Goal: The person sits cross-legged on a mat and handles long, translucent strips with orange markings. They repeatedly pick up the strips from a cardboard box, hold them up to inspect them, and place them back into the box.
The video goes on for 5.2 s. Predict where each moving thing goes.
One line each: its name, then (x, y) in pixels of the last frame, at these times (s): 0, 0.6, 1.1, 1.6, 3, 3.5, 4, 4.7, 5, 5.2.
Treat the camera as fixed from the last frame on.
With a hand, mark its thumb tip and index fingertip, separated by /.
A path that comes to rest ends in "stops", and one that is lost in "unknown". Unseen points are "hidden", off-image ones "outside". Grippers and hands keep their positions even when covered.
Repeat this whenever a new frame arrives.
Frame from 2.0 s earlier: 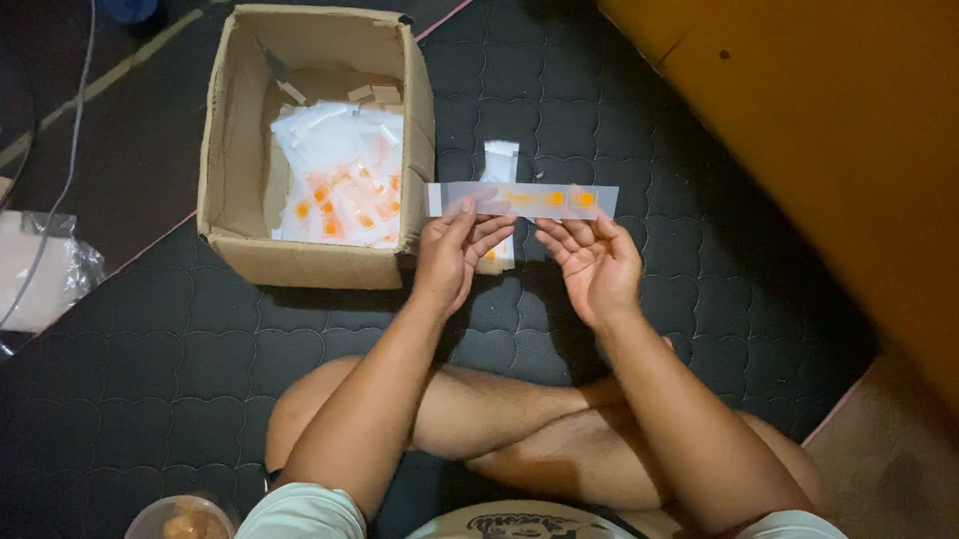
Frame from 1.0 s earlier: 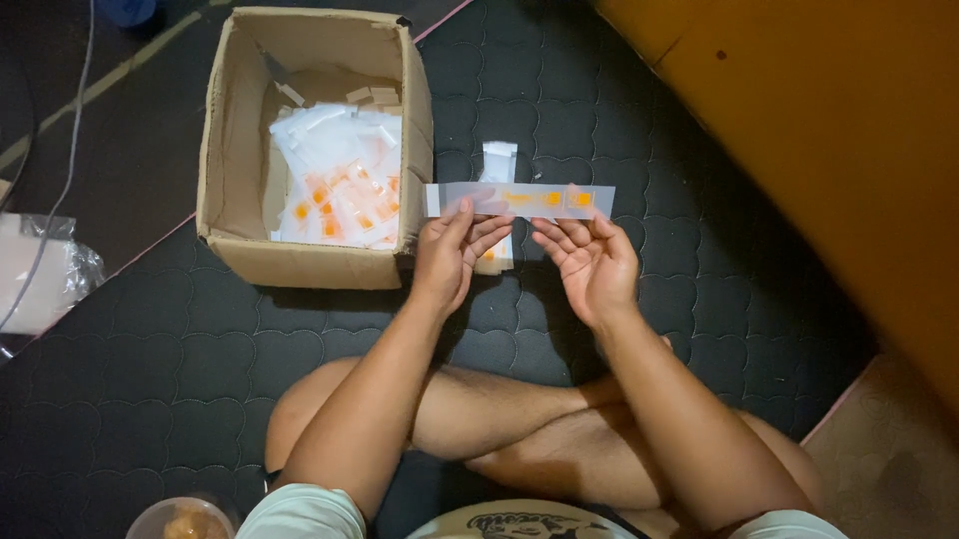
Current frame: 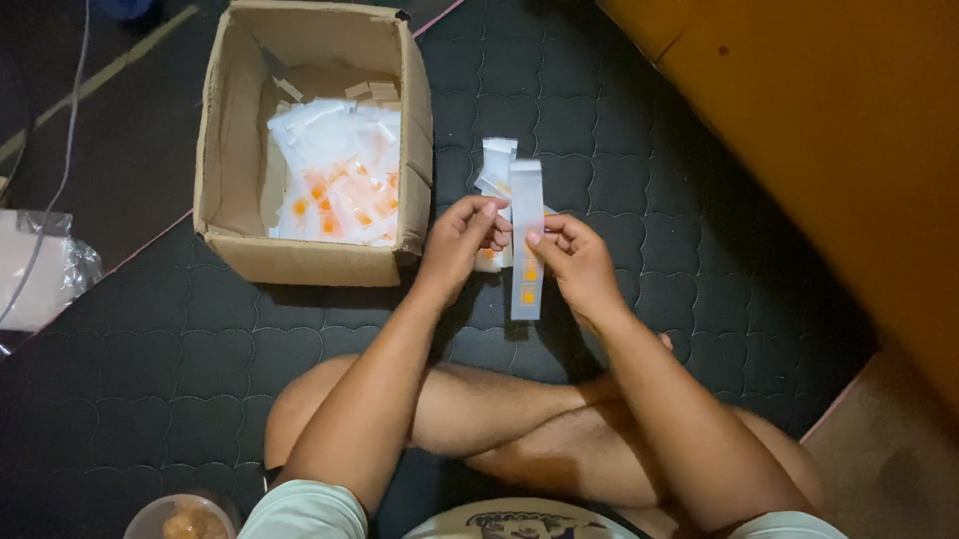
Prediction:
translucent plastic strip with orange print: (526, 240) (516, 236) (510, 231) (509, 232) (509, 232) (509, 232) (508, 233) (512, 230) (536, 233) (566, 220)
left hand: (492, 205)/(504, 205) (502, 215)/(505, 215) (494, 203)/(498, 201) (492, 204)/(497, 205) (492, 203)/(496, 205) (492, 203)/(496, 205) (492, 204)/(496, 206) (497, 206)/(499, 206) (491, 199)/(512, 199) (525, 231)/(526, 220)
right hand: (528, 236)/(529, 223) (509, 284)/(511, 259) (506, 315)/(497, 280) (506, 320)/(495, 283) (500, 319)/(494, 283) (502, 319)/(495, 282) (499, 319)/(493, 287) (500, 296)/(500, 268) (514, 270)/(517, 242) (545, 238)/(557, 215)

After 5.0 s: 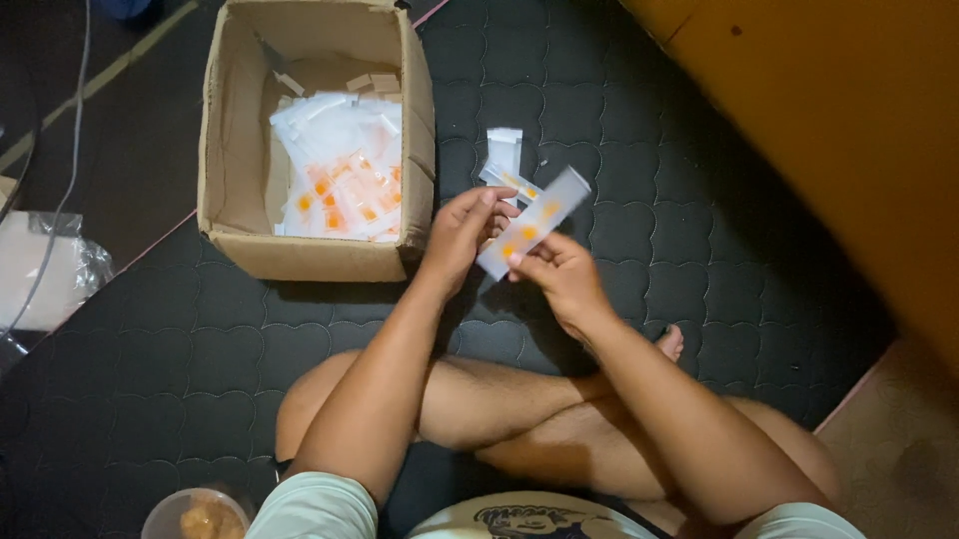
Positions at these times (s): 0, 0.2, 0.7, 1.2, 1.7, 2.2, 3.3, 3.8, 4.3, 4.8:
translucent plastic strip with orange print: (535, 223) (566, 210) (570, 201) (561, 189) (560, 187) (560, 189) (560, 187) (559, 187) (560, 182) (569, 179)
left hand: (488, 191)/(511, 190) (524, 222)/(525, 210) (499, 209)/(499, 198) (471, 194)/(480, 187) stops
right hand: (514, 261)/(517, 233) (545, 228)/(556, 205) (562, 219)/(564, 204) (618, 199)/(611, 192) (642, 193)/(632, 196) (640, 198)/(633, 188) (641, 194)/(635, 189) (642, 195)/(636, 187) (636, 185)/(640, 174) (651, 180)/(651, 171)

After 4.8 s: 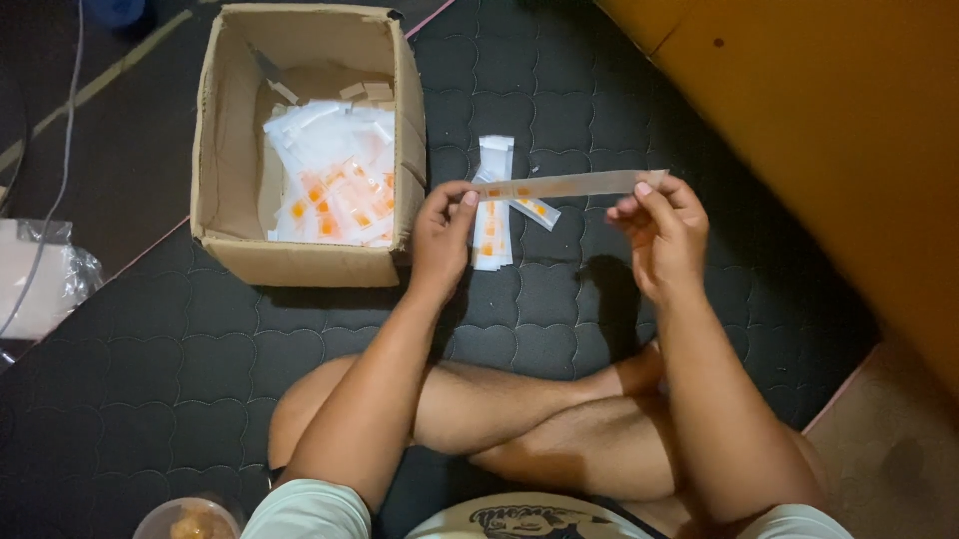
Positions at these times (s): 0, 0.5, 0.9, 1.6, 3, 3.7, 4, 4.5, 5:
translucent plastic strip with orange print: (566, 186) (553, 193) (554, 193) (553, 194) (554, 195) (554, 196) (553, 196) (523, 237) (533, 253)
left hand: (470, 195)/(477, 189) (475, 201)/(471, 185) (472, 202)/(469, 185) (476, 201)/(472, 186) (475, 205)/(472, 188) (474, 205)/(471, 188) (475, 203)/(472, 186) (496, 217)/(505, 200) (513, 227)/(514, 218)
right hand: (647, 187)/(647, 179) (615, 189)/(623, 178) (618, 191)/(624, 176) (620, 192)/(624, 177) (619, 193)/(624, 179) (620, 193)/(624, 179) (618, 196)/(621, 179) (528, 252)/(534, 212) (532, 235)/(535, 233)

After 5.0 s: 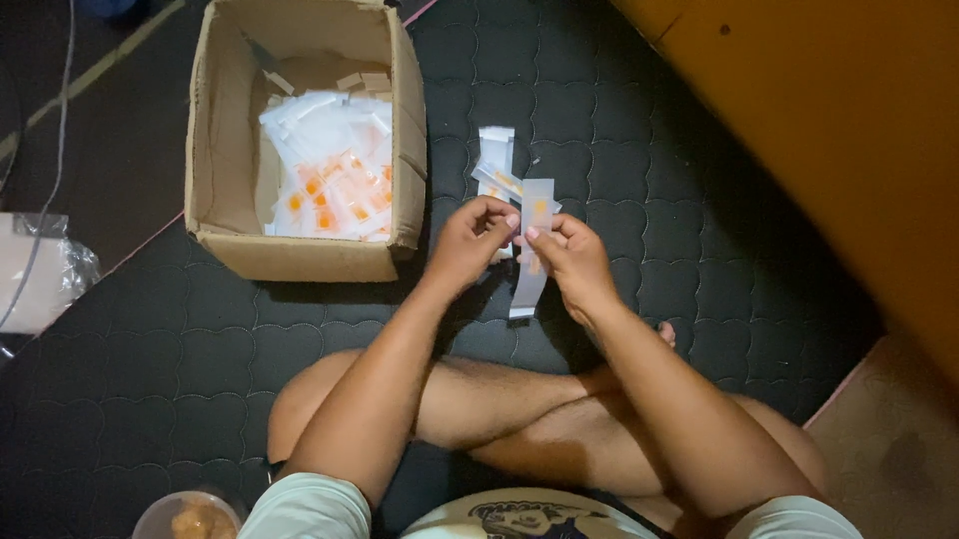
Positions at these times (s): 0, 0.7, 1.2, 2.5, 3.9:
translucent plastic strip with orange print: (533, 249) (511, 247) (504, 245) stops
left hand: (513, 222)/(514, 212) (496, 206)/(498, 203) (488, 198)/(490, 197) stops
right hand: (532, 230)/(535, 228) (498, 286)/(500, 260) (494, 305)/(491, 281) stops

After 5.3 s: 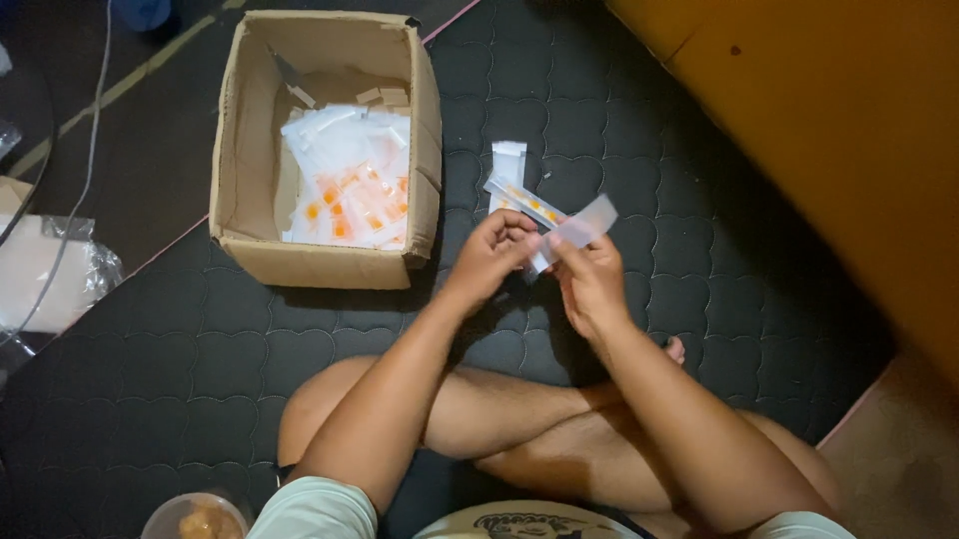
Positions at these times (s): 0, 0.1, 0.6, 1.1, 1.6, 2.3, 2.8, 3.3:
translucent plastic strip with orange print: (571, 235) (589, 226) (574, 203) (566, 196) stops
left hand: (537, 240)/(533, 225) (550, 247)/(542, 229) (495, 213)/(496, 202) (484, 206)/(488, 198) (477, 197)/(482, 192) stops
right hand: (552, 236)/(562, 217) (560, 231)/(571, 213) (607, 207)/(600, 195) (661, 192)/(646, 186) stops

